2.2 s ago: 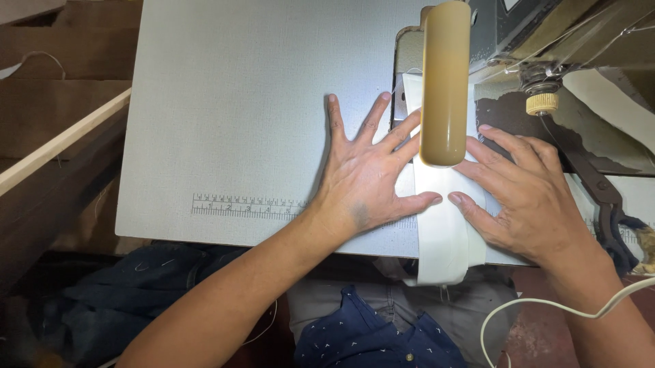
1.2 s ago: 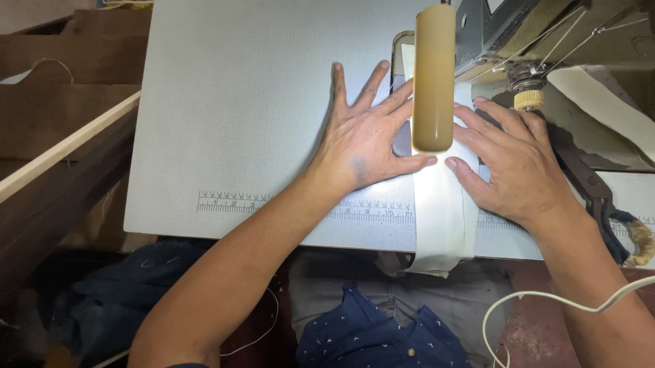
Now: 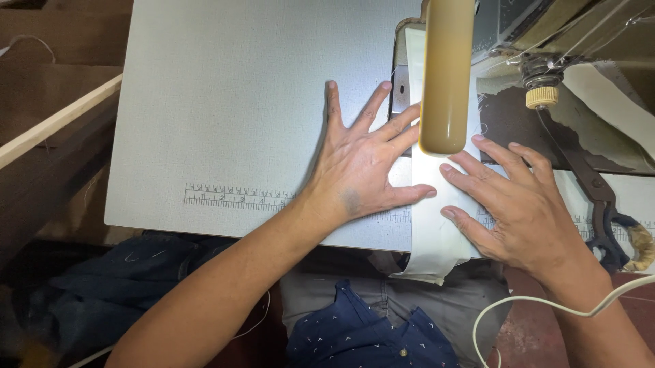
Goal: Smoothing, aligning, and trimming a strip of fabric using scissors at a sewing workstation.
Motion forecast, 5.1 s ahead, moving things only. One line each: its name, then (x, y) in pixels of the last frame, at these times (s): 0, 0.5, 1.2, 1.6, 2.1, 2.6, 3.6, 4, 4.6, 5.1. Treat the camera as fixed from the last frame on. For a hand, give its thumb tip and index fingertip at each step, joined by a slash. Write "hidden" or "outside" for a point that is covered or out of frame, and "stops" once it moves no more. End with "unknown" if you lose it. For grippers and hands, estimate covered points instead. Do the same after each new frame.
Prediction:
long white fabric strip: (440, 172) (439, 169) (438, 159) (439, 162) (437, 162) (438, 158) (436, 151) (439, 152) (440, 133) (441, 123)
left hand: (435, 192)/(435, 119) (436, 172)/(439, 98) (436, 145)/(439, 73) (439, 205)/(433, 132) (438, 202)/(438, 128) (439, 180)/(443, 102) (437, 200)/(426, 119) (435, 194)/(432, 126) (434, 196)/(432, 137) (434, 186)/(437, 122)
right hand: (444, 210)/(447, 173) (449, 190)/(454, 161) (449, 167)/(452, 138) (439, 231)/(441, 193) (440, 229)/(443, 191) (443, 208)/(446, 169) (449, 218)/(453, 167) (445, 240)/(441, 202) (442, 246)/(438, 212) (444, 233)/(442, 200)

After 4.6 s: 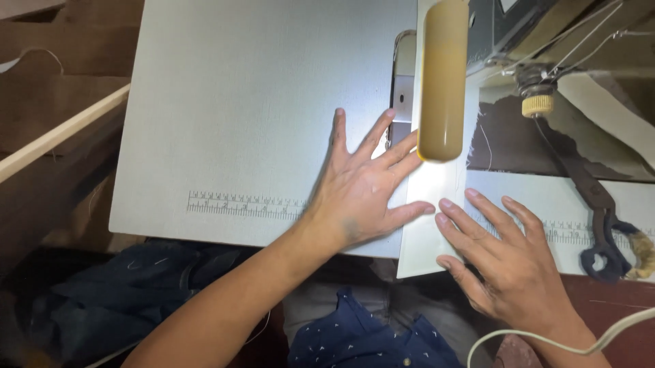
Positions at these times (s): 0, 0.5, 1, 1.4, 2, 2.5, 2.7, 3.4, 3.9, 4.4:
long white fabric strip: (438, 143) (439, 133) (439, 116) (437, 100) (433, 113) (432, 111) (431, 105) (429, 74) stops
left hand: (433, 204)/(431, 147) (433, 195)/(436, 132) (437, 166)/(440, 91) (441, 148)/(442, 72) (433, 182)/(427, 130) (430, 181)/(432, 125) (430, 174)/(433, 119) (429, 139)/(434, 92) (430, 146)/(441, 100) (423, 138)/(439, 106)
right hand: (442, 254)/(437, 221) (443, 241)/(441, 208) (445, 212)/(447, 184) (444, 191)/(442, 165) (446, 224)/(444, 193) (443, 213)/(444, 191) (443, 207)/(445, 184) (447, 178)/(447, 158) (450, 182)/(455, 170) (457, 171)/(452, 155)

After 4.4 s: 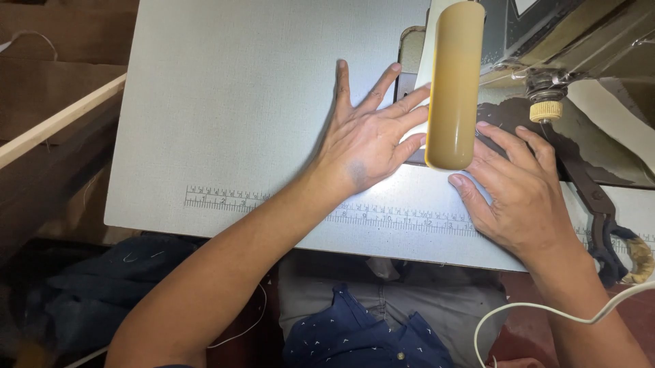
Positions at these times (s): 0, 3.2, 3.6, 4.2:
long white fabric strip: (430, 74) (215, 45) (216, 55) (216, 74)
large dark tailor's scissors: (597, 200) (597, 200) (557, 205) (236, 330)
left hand: (424, 138)/(441, 105) (307, 108)/(278, 76) (307, 122)/(305, 120) (303, 138)/(296, 133)

